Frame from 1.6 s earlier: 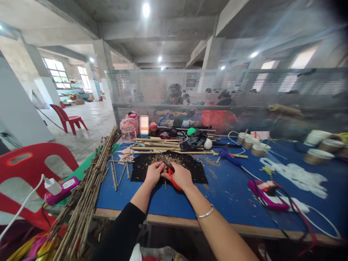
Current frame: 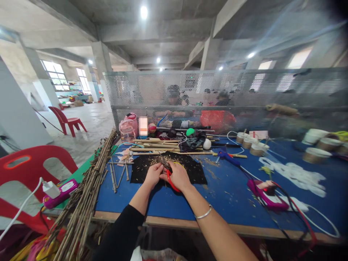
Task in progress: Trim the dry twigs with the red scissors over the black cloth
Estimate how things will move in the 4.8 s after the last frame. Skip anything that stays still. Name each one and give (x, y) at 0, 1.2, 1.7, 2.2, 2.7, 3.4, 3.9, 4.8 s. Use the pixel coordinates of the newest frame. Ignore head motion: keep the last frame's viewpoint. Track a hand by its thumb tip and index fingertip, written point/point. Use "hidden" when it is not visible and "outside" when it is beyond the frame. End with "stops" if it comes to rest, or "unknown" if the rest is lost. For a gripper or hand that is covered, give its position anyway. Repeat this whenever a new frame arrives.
scissors with red and yellow handles: (167, 169) (168, 170) (168, 171) (177, 158) (184, 153) (177, 155) (173, 160) (176, 159)
short dry twig: (165, 180) (163, 180) (162, 179) (152, 158) (153, 154) (155, 147) (160, 154) hidden
left hand: (166, 165)/(166, 169) (165, 166)/(166, 167) (165, 166)/(165, 166) (157, 156)/(157, 159) (162, 154)/(161, 156) (165, 146)/(163, 152) (166, 156)/(167, 158) (157, 154)/(157, 157)
right hand: (161, 175)/(168, 162) (162, 176)/(168, 163) (163, 175)/(168, 171) (170, 160)/(172, 157) (180, 153)/(182, 149) (172, 159)/(175, 153) (168, 169)/(170, 156) (171, 162)/(172, 155)

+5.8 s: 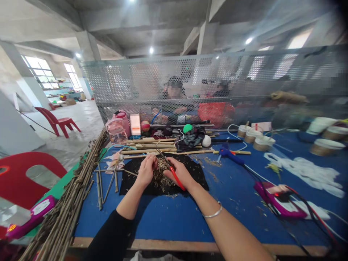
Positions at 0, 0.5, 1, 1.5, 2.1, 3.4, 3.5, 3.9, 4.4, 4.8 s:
long thin dry twig: (136, 175) (138, 176) (139, 176) (138, 176) (139, 178) (129, 169) (131, 170) (134, 169) (141, 158) (151, 156)
left hand: (153, 156)/(153, 164) (158, 160)/(162, 164) (158, 161)/(162, 165) (155, 162)/(160, 163) (156, 162)/(160, 165) (127, 171)/(126, 172) (128, 171)/(127, 172) (130, 169)/(133, 167) (141, 166)/(141, 164) (158, 159)/(154, 156)
right hand: (163, 172)/(164, 161) (159, 178)/(162, 160) (159, 181)/(160, 161) (155, 181)/(159, 161) (156, 180)/(160, 163) (166, 170)/(169, 160) (165, 170)/(168, 160) (162, 169)/(166, 160) (166, 167)/(169, 159) (168, 166)/(169, 159)

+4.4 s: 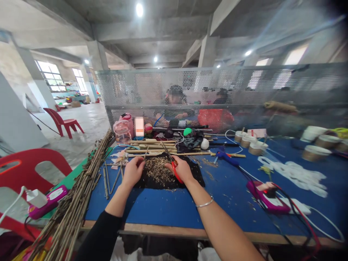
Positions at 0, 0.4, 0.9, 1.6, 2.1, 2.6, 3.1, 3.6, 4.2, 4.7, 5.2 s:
scissors with red and yellow handles: (172, 162) (175, 162) (173, 160) (179, 156) (171, 160) (169, 163) (166, 165) stops
long thin dry twig: (146, 154) (155, 153) (157, 155) (168, 172) (162, 155) (164, 160) (160, 162) stops
left hand: (145, 161)/(145, 160) (161, 155)/(157, 153) (160, 156)/(158, 155) (169, 164)/(173, 171) (166, 160)/(167, 157) (167, 163)/(169, 160) (162, 163)/(164, 163) (160, 163)/(164, 160) (160, 164)/(165, 164) stops
right hand: (167, 164)/(170, 157) (170, 162)/(171, 157) (168, 162)/(168, 159) (172, 160)/(172, 155) (165, 166)/(169, 154) (162, 172)/(166, 156) (160, 173)/(163, 160) (163, 168)/(163, 161) (158, 173)/(163, 157) stops

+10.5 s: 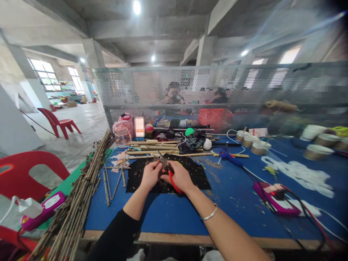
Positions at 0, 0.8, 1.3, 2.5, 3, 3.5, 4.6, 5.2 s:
long thin dry twig: (162, 164) (163, 164) (163, 165) (164, 166) (162, 165) (162, 166) (155, 158) (157, 159)
left hand: (163, 164)/(166, 163) (164, 165)/(165, 162) (167, 167)/(169, 166) (166, 168)/(169, 166) (165, 166)/(168, 165) (164, 166)/(168, 164) (156, 159)/(155, 156) (160, 161)/(159, 160)
right hand: (163, 176)/(166, 164) (164, 173)/(165, 165) (163, 174)/(166, 166) (165, 173)/(166, 167) (162, 177)/(165, 164) (163, 175)/(164, 168) (174, 174)/(174, 166) (207, 131)/(204, 130)

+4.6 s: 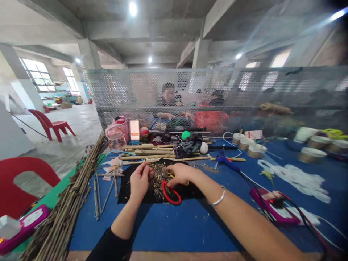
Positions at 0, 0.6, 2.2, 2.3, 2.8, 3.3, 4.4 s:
scissors with red and yellow handles: (164, 181) (165, 177) (165, 177) (165, 177) (164, 179) (164, 179) (164, 170)
long thin dry twig: (149, 165) (150, 167) (154, 168) (155, 166) (154, 160) (157, 165) (155, 167)
long dark pole: (179, 133) (178, 133) hidden (168, 46) hidden hidden hidden
left hand: (149, 166)/(149, 163) (154, 168)/(154, 167) (156, 170)/(157, 168) (157, 171)/(159, 168) (158, 162)/(159, 159) (159, 166)/(158, 164) (158, 167)/(159, 165)
right hand: (169, 181)/(169, 172) (203, 134)/(200, 134) unknown

